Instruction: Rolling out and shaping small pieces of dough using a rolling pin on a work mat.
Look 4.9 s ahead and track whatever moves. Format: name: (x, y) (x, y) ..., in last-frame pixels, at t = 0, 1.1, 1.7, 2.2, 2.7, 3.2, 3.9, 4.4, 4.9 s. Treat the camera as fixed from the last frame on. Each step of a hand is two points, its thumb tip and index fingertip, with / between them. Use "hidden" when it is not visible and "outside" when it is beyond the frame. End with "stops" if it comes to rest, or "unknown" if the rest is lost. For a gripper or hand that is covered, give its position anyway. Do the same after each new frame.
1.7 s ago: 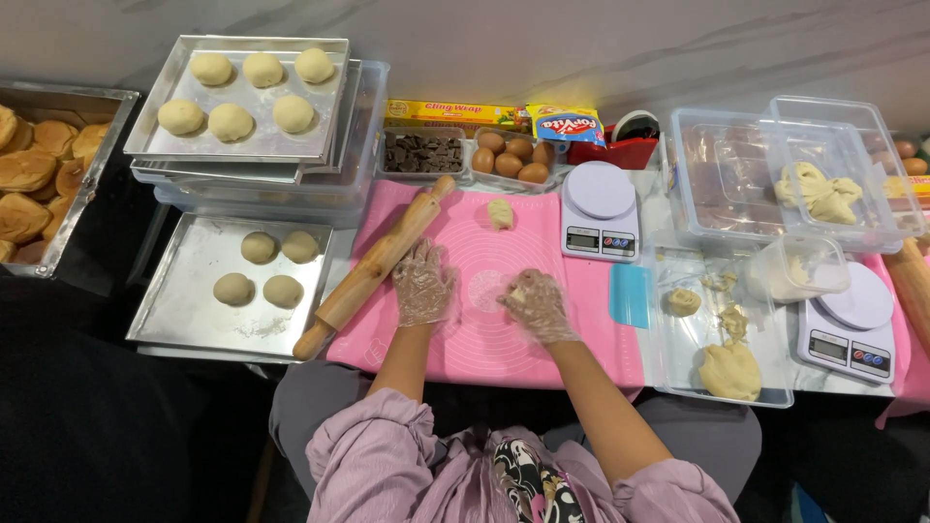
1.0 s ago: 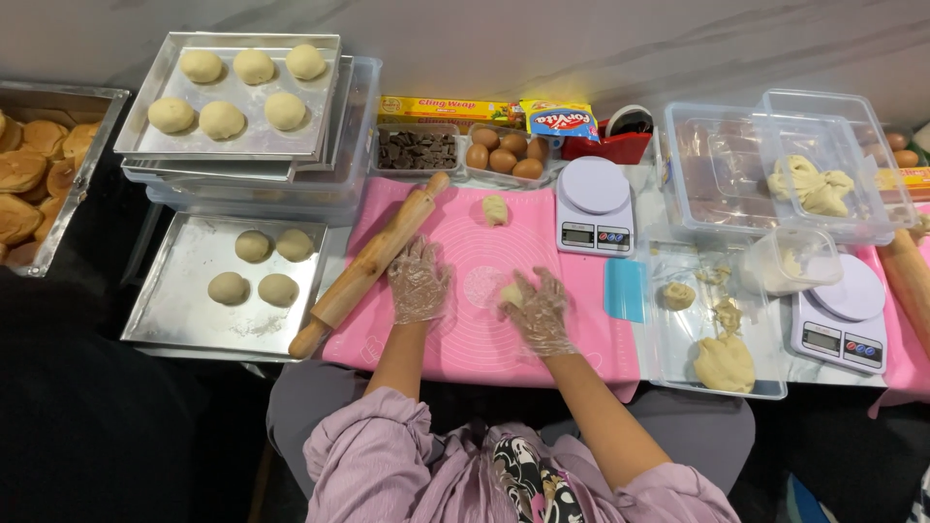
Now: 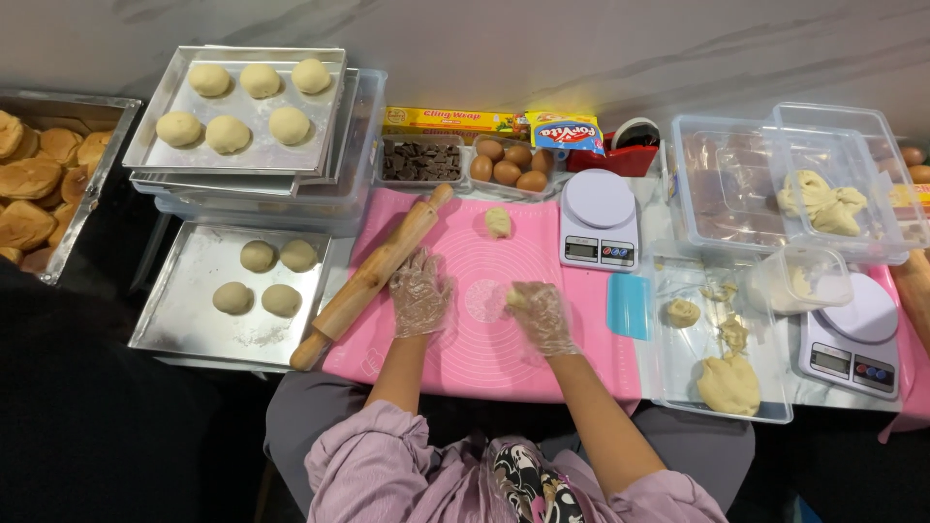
wooden rolling pin: (373, 275) (374, 276) (414, 265) (478, 297) (494, 304) (493, 292) (495, 322) (490, 288) (494, 316)
left hand: (447, 280)/(439, 258) (399, 270)/(378, 243) (422, 275)/(411, 244) (479, 320)/(481, 285) (496, 302)/(489, 287) (486, 280)/(475, 287) (493, 324)/(482, 306) (496, 281)/(478, 277) (507, 331)/(488, 298)
right hand: (500, 306)/(509, 277) (491, 335)/(499, 295) (495, 321)/(515, 285) (556, 292)/(571, 286) (539, 297)/(553, 302) (536, 270)/(549, 285) (528, 339)/(551, 310) (536, 264)/(549, 273) (532, 323)/(544, 298)

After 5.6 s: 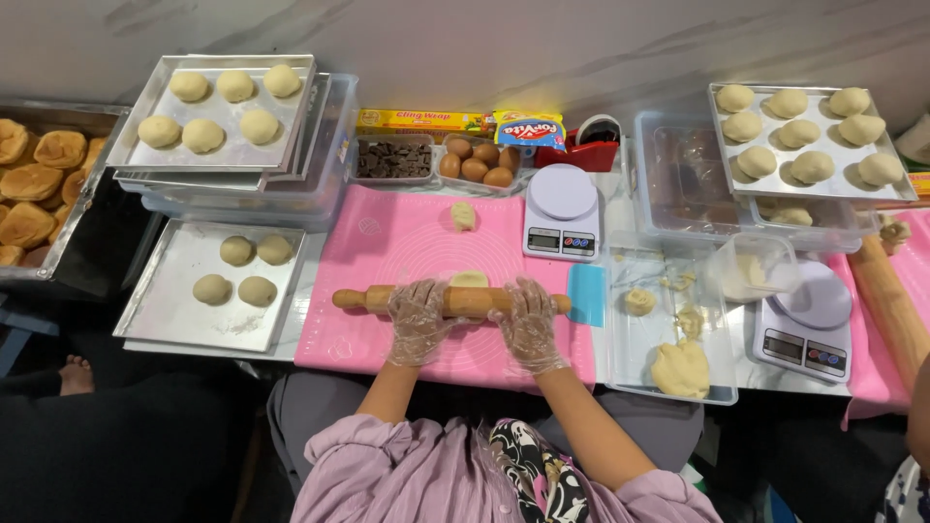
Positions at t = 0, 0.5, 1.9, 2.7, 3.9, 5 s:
wooden rolling pin: (452, 302) (448, 301) (396, 283) (376, 272) stops
small piece of pale dough: (468, 293) (468, 293) (462, 299) (543, 286) (418, 249) (418, 249)
left hand: (463, 322)/(449, 282) (458, 322)/(445, 282) (403, 292)/(388, 288) (384, 293)/(372, 288) (385, 278)/(364, 284) (389, 288)/(368, 283)
right hand: (490, 310)/(505, 281) (489, 308)/(506, 280) (482, 288)/(489, 277) (563, 274)/(572, 272) (742, 231)/(754, 232) (504, 301)/(506, 296)

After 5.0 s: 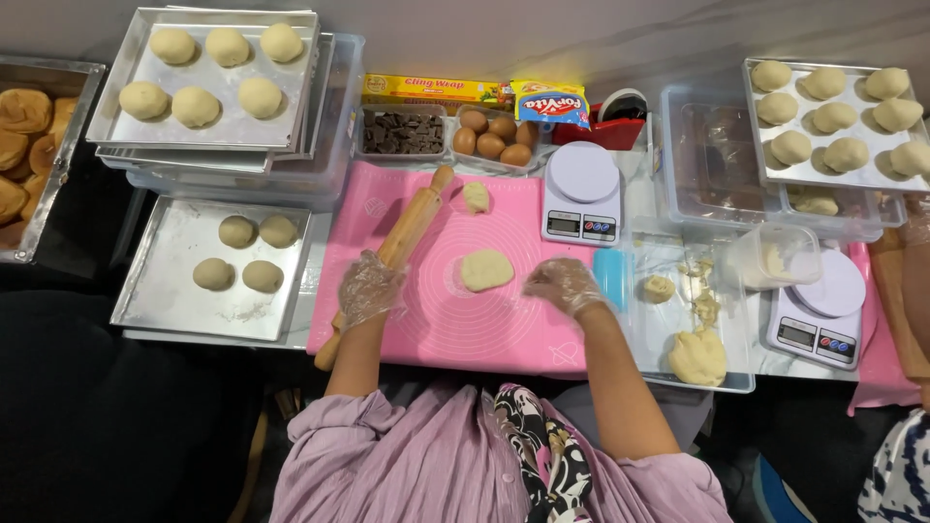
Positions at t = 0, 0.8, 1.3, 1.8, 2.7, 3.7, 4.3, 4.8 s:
wooden rolling pin: (388, 260) (388, 261) (389, 263) (389, 262) (430, 282) (482, 266) (481, 277) (481, 295)
small piece of pale dough: (485, 270) (485, 270) (485, 270) (443, 262) (497, 282) stops
left hand: (403, 274)/(380, 269) (402, 275)/(379, 268) (404, 275)/(380, 268) (406, 275)/(378, 265) (442, 299)/(428, 277) (471, 232)/(464, 234) (475, 257)/(458, 266) (480, 299)/(460, 280)
right hand: (528, 291)/(528, 284) (489, 338)/(489, 292) (454, 318)/(486, 258) (445, 272)/(452, 232) (534, 264)/(541, 243) (536, 231)/(542, 239) (539, 254)/(546, 264) (539, 288)/(544, 272)

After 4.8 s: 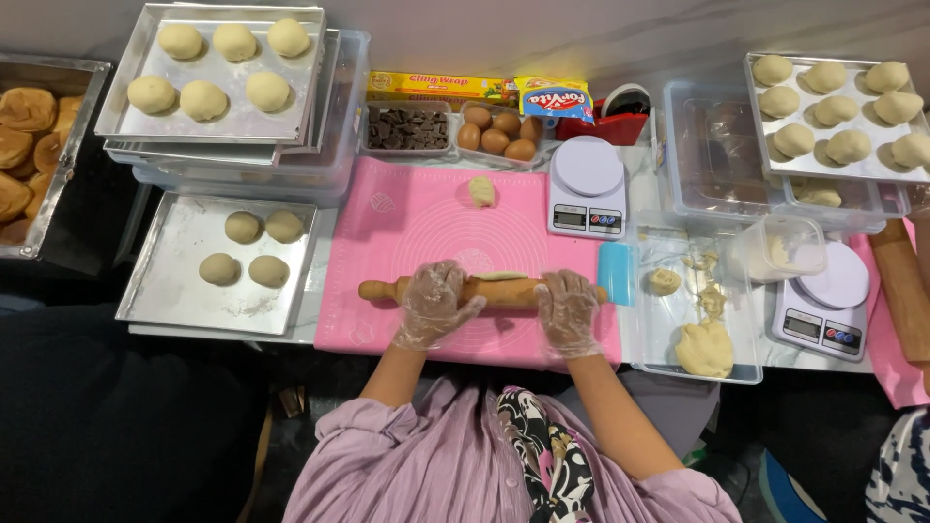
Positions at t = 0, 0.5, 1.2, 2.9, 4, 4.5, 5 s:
wooden rolling pin: (482, 293) (483, 271) (482, 278) (437, 239) (487, 302) (486, 286) (485, 277)
small piece of pale dough: (500, 288) (500, 288) (500, 288) (518, 261) (506, 291) stops
left hand: (482, 297)/(461, 279) (474, 293)/(456, 267) (462, 304)/(448, 279) (432, 288)/(418, 267) (467, 327)/(450, 293) (468, 293)/(453, 266) (468, 288)/(453, 278)
right hand: (540, 287)/(544, 271) (543, 277)/(556, 256) (540, 283)/(557, 271) (549, 275)/(509, 256) (530, 312)/(539, 287) (531, 271)/(542, 263) (532, 257)/(536, 251)

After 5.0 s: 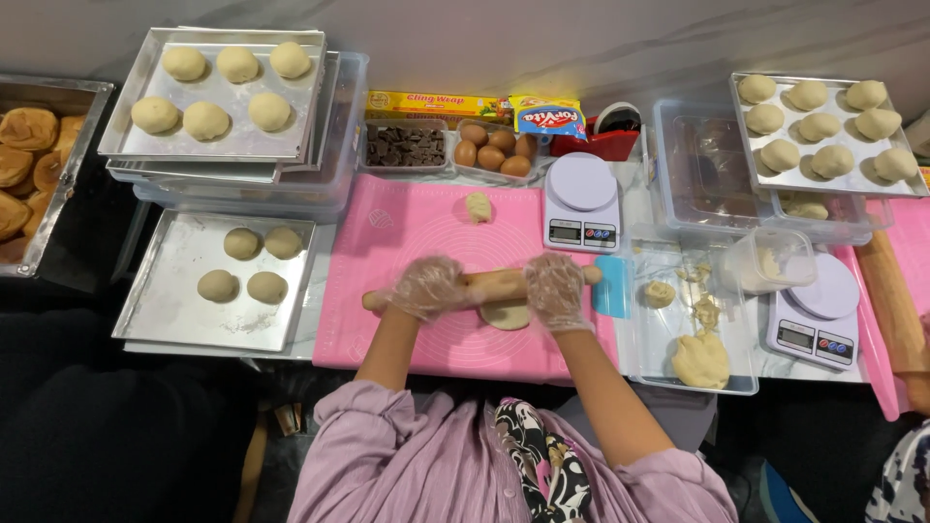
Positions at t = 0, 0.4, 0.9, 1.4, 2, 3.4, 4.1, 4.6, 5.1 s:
wooden rolling pin: (482, 288) (464, 257) (430, 264) (462, 283) (478, 297) (482, 293) (480, 286) (484, 314) (418, 257)
small piece of pale dough: (504, 302) (500, 301) (502, 282) (502, 301) stops
left hand: (466, 299)/(451, 289) (453, 291)/(439, 276) (426, 294)/(411, 281) (457, 305)/(436, 296) (471, 330)/(448, 299) (474, 291)/(461, 271) (483, 309)/(460, 280) (477, 336)/(462, 300) (421, 282)/(399, 266)
right hand: (528, 267)/(532, 261) (502, 309)/(519, 278) (506, 282)/(508, 273) (538, 279)/(541, 270) (531, 289)/(533, 273) (543, 283)/(544, 281) (536, 271)/(539, 268) (541, 337)/(544, 334) (484, 305)/(488, 269)

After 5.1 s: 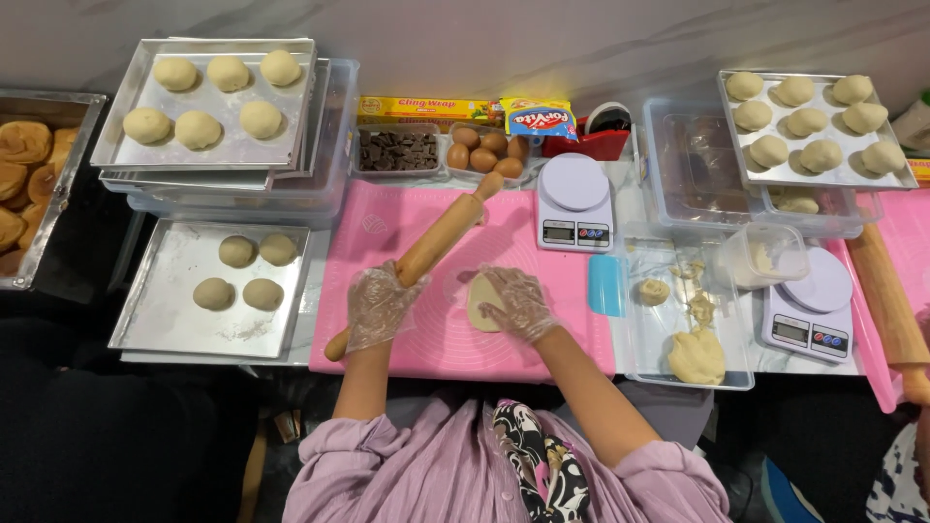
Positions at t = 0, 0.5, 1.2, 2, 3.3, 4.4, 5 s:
wooden rolling pin: (417, 261) (405, 289) (372, 274) (369, 264) stops
left hand: (420, 286)/(399, 270) (405, 308)/(385, 290) (381, 284)/(356, 279) (409, 217)/(394, 209) (407, 124)/(411, 121) (463, 313)/(463, 287) (461, 311)/(468, 282)
right hand: (484, 308)/(487, 272) (477, 303)/(479, 273) (480, 347)/(497, 282) (467, 339)/(471, 285) (459, 326)/(463, 279) (494, 299)/(495, 288) (485, 305)/(491, 287)

